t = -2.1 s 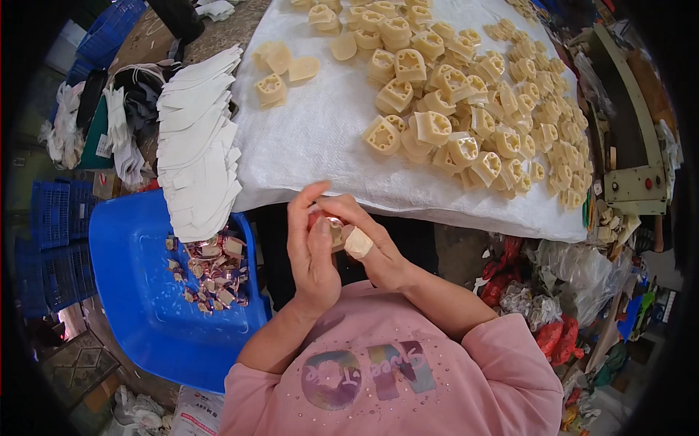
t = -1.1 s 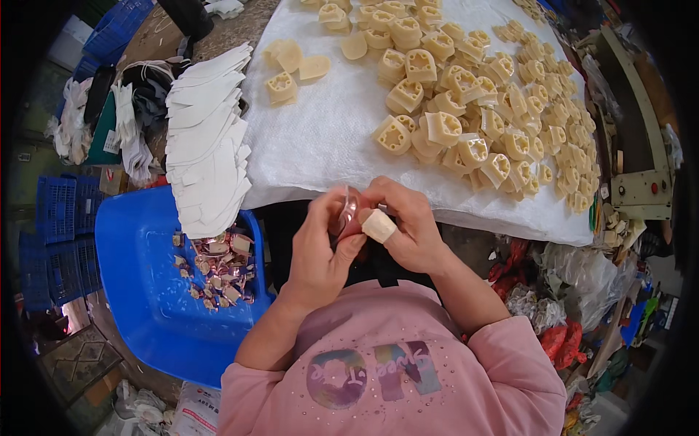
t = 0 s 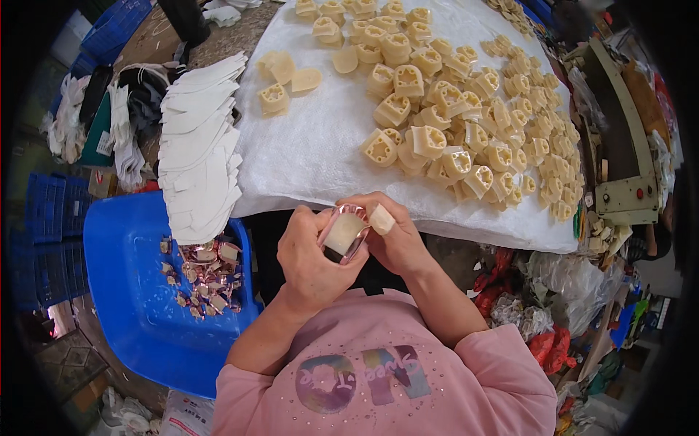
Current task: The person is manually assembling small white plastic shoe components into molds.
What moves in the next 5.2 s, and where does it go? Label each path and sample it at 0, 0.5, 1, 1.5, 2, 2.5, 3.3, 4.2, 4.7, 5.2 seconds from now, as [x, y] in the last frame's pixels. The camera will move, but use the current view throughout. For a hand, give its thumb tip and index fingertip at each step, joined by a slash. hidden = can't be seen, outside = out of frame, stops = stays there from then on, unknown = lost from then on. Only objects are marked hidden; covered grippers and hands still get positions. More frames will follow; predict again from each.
beige heel wrapped in metallic pink: [344, 233] [342, 225] [239, 250] hidden hidden hidden hidden hidden hidden hidden
beige plastic heel block: [283, 68] [283, 68] [283, 68] [283, 68] [283, 68] [295, 81] [315, 103] [318, 173] [319, 229] [326, 230]
white and metallic pink cover strip: hidden hidden hidden [218, 210] [252, 150] [256, 204] [276, 200] [249, 217] [283, 220] [295, 226]
left hand: [361, 236]/[331, 220] [357, 223]/[332, 212] [250, 252]/[227, 242] [193, 231]/[181, 204] [226, 217]/[206, 190] [251, 206]/[273, 190] [273, 200]/[298, 191] [232, 220]/[254, 202] [290, 223]/[313, 202] [295, 224]/[322, 202]
right hand: [366, 204]/[344, 210] [364, 200]/[341, 198] [287, 201]/[265, 176] [238, 179]/[221, 185] [280, 165]/[272, 156] [288, 96]/[292, 66] [320, 126]/[316, 112] [344, 187]/[318, 165] [334, 228]/[336, 215] [341, 231]/[339, 220]

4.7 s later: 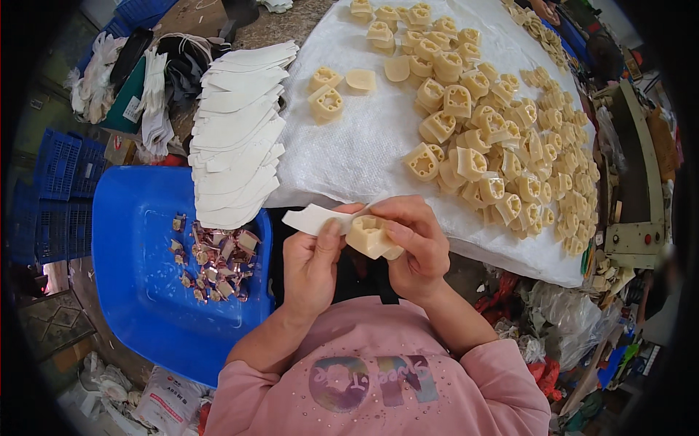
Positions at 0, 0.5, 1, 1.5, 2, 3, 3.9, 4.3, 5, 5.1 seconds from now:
beige plastic heel block: [368, 235] [368, 237] [366, 226] [375, 223] [377, 239] [358, 234] [381, 240] [386, 248] [390, 246] [391, 244]
white and metallic pink cover strip: [324, 220] [334, 227] [343, 222] [354, 231] [363, 239] [381, 212] [377, 228] hidden hidden hidden
left hand: [331, 224]/[354, 206] [337, 226]/[363, 208] [332, 226]/[340, 214] [356, 232]/[361, 217] [362, 241]/[364, 227] [354, 247]/[350, 250] [372, 246]/[366, 248] [379, 252]/[377, 253] [385, 237]/[376, 234] [388, 241]/[381, 237]
right hand: [374, 235]/[386, 225] [377, 239]/[382, 228] [383, 236]/[380, 230] [385, 243]/[379, 235] [382, 247]/[379, 237] [398, 235]/[388, 219] [398, 239]/[386, 226] [382, 235]/[374, 213] [390, 236]/[391, 224] [390, 234]/[393, 224]

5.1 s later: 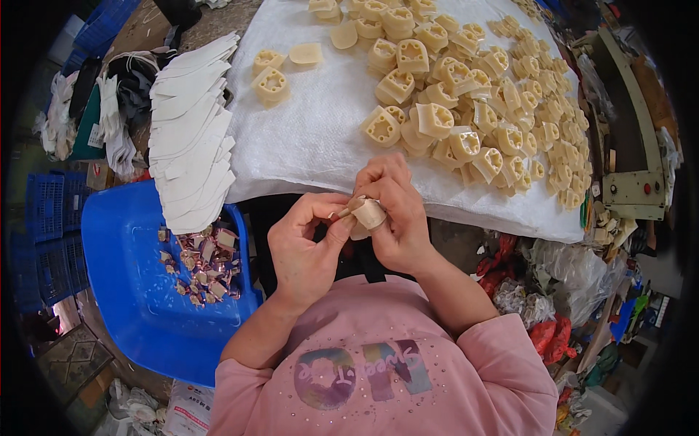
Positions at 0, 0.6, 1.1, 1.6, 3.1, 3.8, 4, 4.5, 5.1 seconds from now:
beige plastic heel block: [356, 220] [355, 211] [346, 235] [333, 227] [323, 210] [338, 220] [349, 229] [342, 221] [325, 222]
white and metallic pink cover strip: hidden [336, 218] [338, 216] [330, 215] [321, 203] [336, 236] [353, 243] [352, 232] [335, 235]
left hand: [354, 218]/[347, 214] [331, 237]/[330, 184] [308, 224]/[324, 170] [306, 217]/[305, 180] [344, 256]/[303, 167] [350, 229]/[341, 195] [358, 235]/[344, 203] [357, 219]/[327, 201] [337, 219]/[313, 187]
right hand: [357, 210]/[359, 199] [358, 222]/[360, 172] [346, 208]/[332, 204] [336, 231]/[318, 213] [328, 224]/[338, 205] [350, 195]/[348, 198] [366, 205]/[348, 210] [360, 197]/[336, 195] [337, 205]/[324, 193]

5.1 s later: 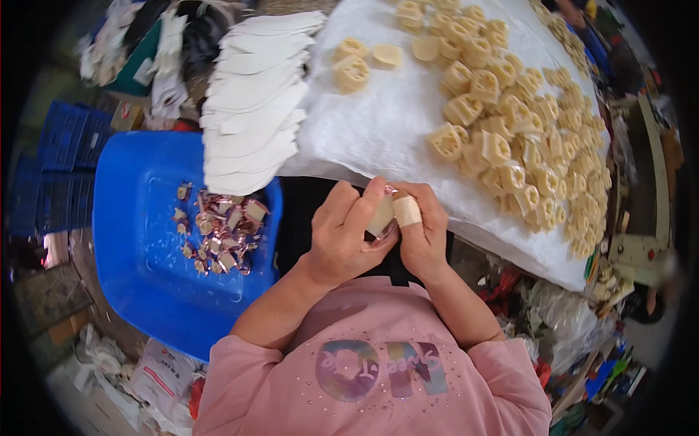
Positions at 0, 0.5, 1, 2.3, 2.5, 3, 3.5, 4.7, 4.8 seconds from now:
beige plastic heel block: [380, 216] [233, 231] hidden hidden hidden hidden hidden hidden hidden
white and metallic pink cover strip: [387, 230] [241, 236] hidden hidden hidden hidden hidden hidden hidden
beige plastic heel block: [352, 72] [352, 72] [352, 72] [352, 72] [352, 72] [352, 72] [374, 108] [391, 211] [393, 211]
white and metallic pink cover strip: hidden hidden [238, 158] [345, 109] [432, 97] [301, 167] [283, 172] [349, 185] [350, 185]
left hand: [387, 216]/[381, 179] [245, 231]/[225, 209] [229, 171]/[202, 149] [239, 166]/[233, 148] [229, 163]/[210, 141] [305, 164]/[315, 144] [268, 165]/[295, 141] [355, 192]/[385, 178] [356, 193]/[386, 179]
right hand: [397, 202]/[384, 188] [328, 136]/[315, 116] [264, 144]/[247, 135] [385, 104]/[381, 94] [463, 107]/[457, 92] [360, 100]/[368, 70] [385, 116]/[383, 107] [395, 210]/[411, 197] [396, 210]/[413, 196]

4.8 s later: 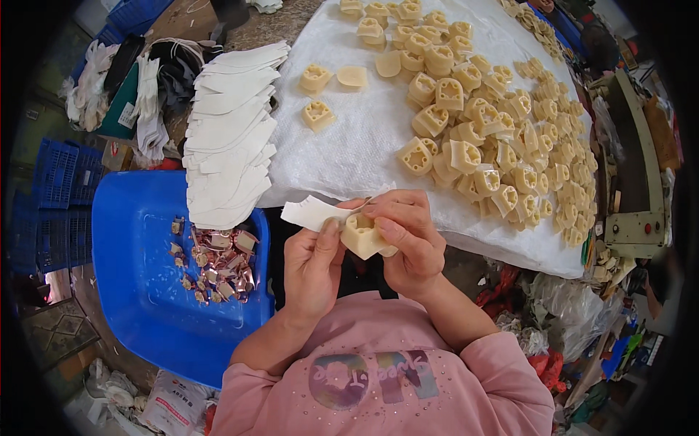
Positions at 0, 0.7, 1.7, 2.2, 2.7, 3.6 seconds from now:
white and metallic pink cover strip: [321, 214] [336, 214] [360, 230] [363, 238] [379, 209] [363, 221]
left hand: [327, 221]/[356, 203] [329, 223]/[342, 206] [358, 236]/[355, 219] [367, 236]/[360, 237] [346, 241]/[343, 241] [352, 240]/[352, 242]
right hand: [369, 232]/[377, 220] [375, 226]/[379, 215] [379, 239]/[372, 231] [373, 245]/[373, 231] [384, 235]/[378, 222] [388, 227]/[375, 219]

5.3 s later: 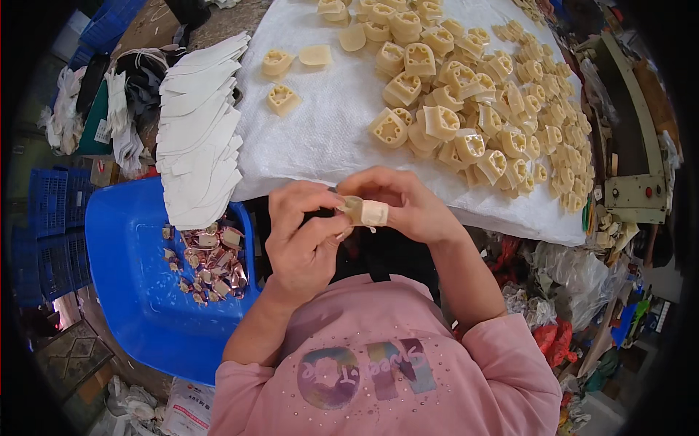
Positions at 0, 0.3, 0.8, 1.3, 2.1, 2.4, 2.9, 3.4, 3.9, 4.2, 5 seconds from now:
beige plastic heel block: [352, 211] [349, 219] [355, 233] [332, 219] [336, 210] [339, 214] [337, 219] [338, 214] [343, 220] [347, 220] [337, 209]
white and metallic pink cover strip: hidden [334, 215] [340, 220] [330, 209] [333, 204] [332, 208] [329, 205] [334, 213] [337, 237] [349, 237] [347, 225]
left hand: [349, 222]/[342, 222] [336, 223]/[338, 173] [321, 226]/[344, 174] [314, 210]/[314, 171] [356, 255]/[309, 155] [338, 241]/[317, 164] [321, 221]/[311, 165] [364, 254]/[309, 167] [339, 232]/[336, 197] [361, 231]/[335, 200] [359, 208]/[322, 203]
right hand: [367, 203]/[355, 181] [353, 234]/[352, 190] [345, 199]/[333, 209] [339, 227]/[316, 204] [340, 208]/[355, 188] [342, 205]/[351, 206] [353, 215]/[339, 205] [339, 218]/[342, 203] [353, 202]/[352, 206] [364, 199]/[347, 201] [354, 193]/[336, 177]

